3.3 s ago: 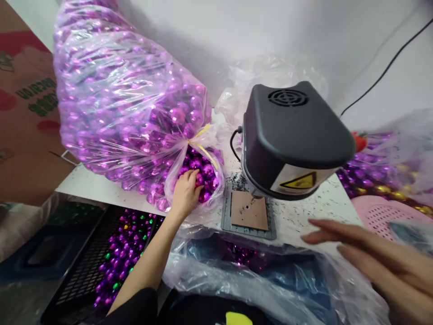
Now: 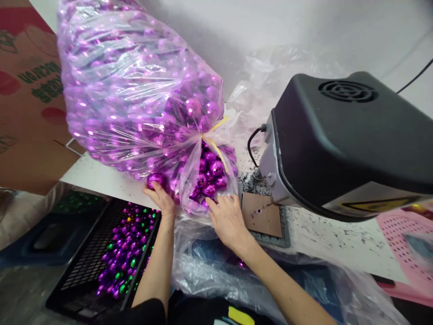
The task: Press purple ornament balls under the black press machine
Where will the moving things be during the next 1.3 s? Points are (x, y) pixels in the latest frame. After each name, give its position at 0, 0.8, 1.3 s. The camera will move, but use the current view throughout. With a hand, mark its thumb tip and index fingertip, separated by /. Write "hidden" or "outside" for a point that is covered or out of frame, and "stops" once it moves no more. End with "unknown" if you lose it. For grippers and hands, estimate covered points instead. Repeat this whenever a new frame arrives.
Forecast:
purple ornament ball: (156, 181) (174, 179) (191, 178)
left hand: (156, 182)/(150, 180) (205, 172)/(200, 166) (198, 184)/(193, 168)
right hand: (209, 212)/(209, 199) (213, 185)/(219, 173) (226, 205)/(221, 188)

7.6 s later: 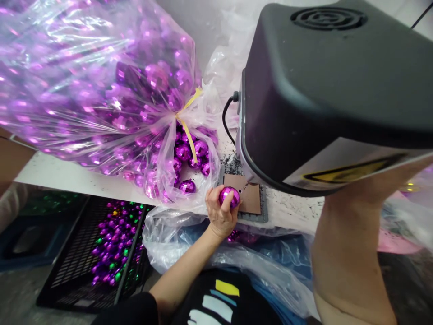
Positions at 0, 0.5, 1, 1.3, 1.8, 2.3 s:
purple ornament ball: (229, 198) (228, 193) (229, 187) (237, 186) (234, 183) (234, 183)
red-handled press lever: hidden hidden hidden outside outside (422, 105)
left hand: (236, 200)/(233, 192) (231, 196)/(229, 179) (234, 189)/(229, 181) (242, 191)/(235, 179) (242, 187)/(239, 179) (236, 183)/(233, 175)

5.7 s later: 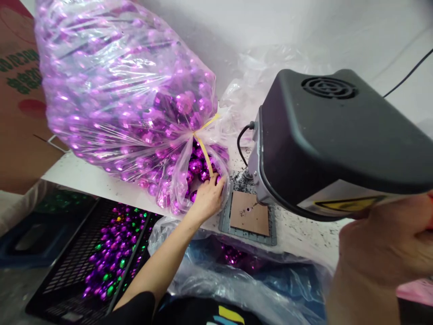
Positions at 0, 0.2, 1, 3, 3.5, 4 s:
purple ornament ball: hidden (214, 182) (243, 210) hidden (249, 214) (253, 250)
red-handled press lever: hidden (431, 210) outside hidden hidden hidden
left hand: (216, 192)/(224, 177) (216, 189)/(217, 171) (250, 217)/(248, 201) (262, 213)/(255, 199) (264, 214)/(255, 199) (237, 224)/(237, 202)
right hand: (391, 183)/(369, 180) (375, 183)/(368, 182) (416, 176)/(371, 177) unknown

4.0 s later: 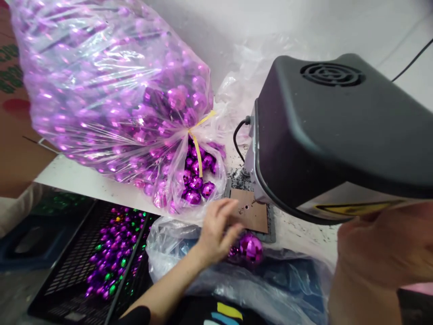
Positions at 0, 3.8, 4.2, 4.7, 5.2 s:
purple ornament ball: hidden hidden (224, 201) (238, 204) (248, 208)
left hand: (234, 223)/(235, 201) (205, 174)/(212, 163) (231, 209)/(226, 190) (241, 204)/(241, 196) (255, 212)/(249, 199)

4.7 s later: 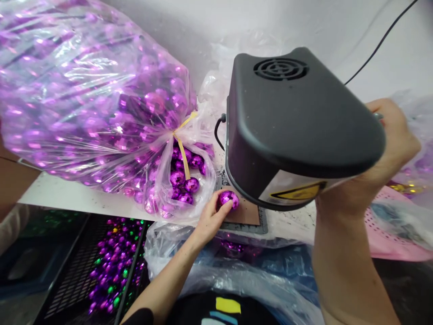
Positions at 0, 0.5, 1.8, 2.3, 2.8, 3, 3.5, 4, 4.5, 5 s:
purple ornament ball: (228, 200) (239, 203) (237, 209) (238, 208) (240, 205) (247, 238) hidden hidden hidden hidden
purple ornament ball: (192, 185) (192, 185) (192, 185) (192, 185) (192, 185) (192, 185) (199, 186) (216, 201) (231, 199) (238, 201)
red-handled press lever: (379, 118) (378, 128) hidden hidden (355, 190) (402, 169) (395, 167) (393, 165) (378, 131) (378, 129)
left hand: (231, 201)/(231, 193) (245, 207)/(239, 195) (246, 208)/(244, 192) (248, 209)/(245, 192) (245, 213)/(243, 198) (254, 246)/(249, 217) (202, 192)/(202, 177) (225, 207)/(217, 185) (236, 207)/(231, 189) (242, 207)/(239, 195)

